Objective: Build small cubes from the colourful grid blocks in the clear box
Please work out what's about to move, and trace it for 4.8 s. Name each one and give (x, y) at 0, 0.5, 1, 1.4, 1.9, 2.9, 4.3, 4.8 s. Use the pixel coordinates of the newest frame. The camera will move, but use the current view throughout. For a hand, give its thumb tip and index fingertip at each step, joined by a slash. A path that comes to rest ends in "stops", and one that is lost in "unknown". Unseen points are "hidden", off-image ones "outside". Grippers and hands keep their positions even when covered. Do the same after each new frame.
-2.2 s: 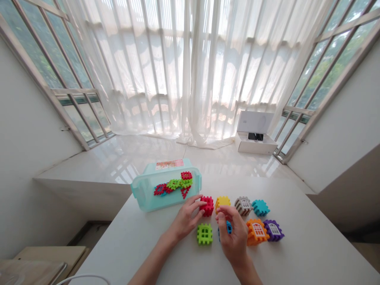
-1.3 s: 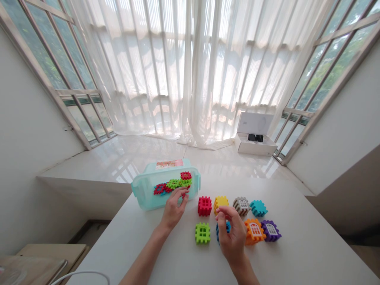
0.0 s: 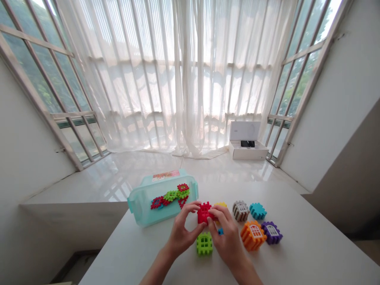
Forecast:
red square grid block: (183, 188) (183, 188) (183, 188) (183, 188) (183, 188) (183, 188) (204, 203) (203, 208)
left hand: (203, 222)/(200, 211) (202, 213)/(203, 206) (202, 216)/(204, 210) (203, 219)/(206, 214) (203, 219)/(206, 214) (181, 193)/(182, 187) (203, 213)/(204, 201) (200, 213)/(203, 204)
right hand: (212, 219)/(209, 212) (219, 220)/(213, 215) (224, 224)/(215, 221) (225, 224)/(216, 220) (224, 224)/(216, 221) (223, 225)/(214, 223) (216, 222)/(214, 212) (217, 227)/(212, 220)

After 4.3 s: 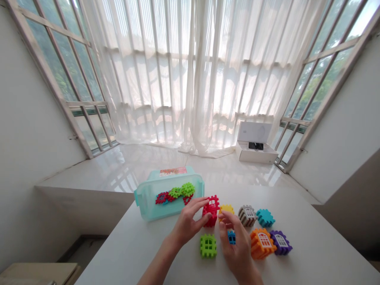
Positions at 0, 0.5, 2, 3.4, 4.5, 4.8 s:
lime green square grid block: (175, 192) (175, 192) (177, 192) (207, 235) (209, 243) (209, 244)
left hand: (209, 214)/(210, 202) (205, 213)/(208, 205) (184, 195)/(186, 192) (200, 248)/(205, 238) (204, 258)/(209, 248) (204, 261)/(209, 238)
right hand: (223, 225)/(222, 214) (224, 231)/(219, 223) (224, 230)/(219, 225) (225, 221)/(221, 219) stops

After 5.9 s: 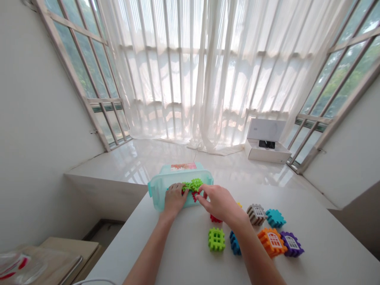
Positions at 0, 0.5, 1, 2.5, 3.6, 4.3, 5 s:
lime green square grid block: (187, 186) (186, 186) (186, 187) (221, 211) (218, 236) stops
left hand: (186, 189)/(185, 185) (184, 190)/(185, 188) (186, 190)/(184, 184) (220, 223)/(221, 201) (213, 249)/(222, 234) stops
right hand: (199, 196)/(198, 195) (199, 196)/(199, 195) (201, 191)/(201, 191) (225, 210)/(224, 202) (247, 224)/(242, 219) (244, 225)/(240, 220) (243, 224)/(240, 219)

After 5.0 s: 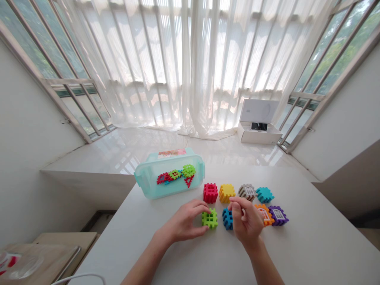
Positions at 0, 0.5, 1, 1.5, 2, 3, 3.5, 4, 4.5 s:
left hand: (206, 229)/(213, 216) (206, 230)/(212, 217) (208, 230)/(213, 216) (206, 231)/(213, 217) (206, 230)/(212, 216) (204, 232)/(213, 211) (207, 231)/(214, 214) (210, 233)/(214, 211) (176, 177)/(176, 175)

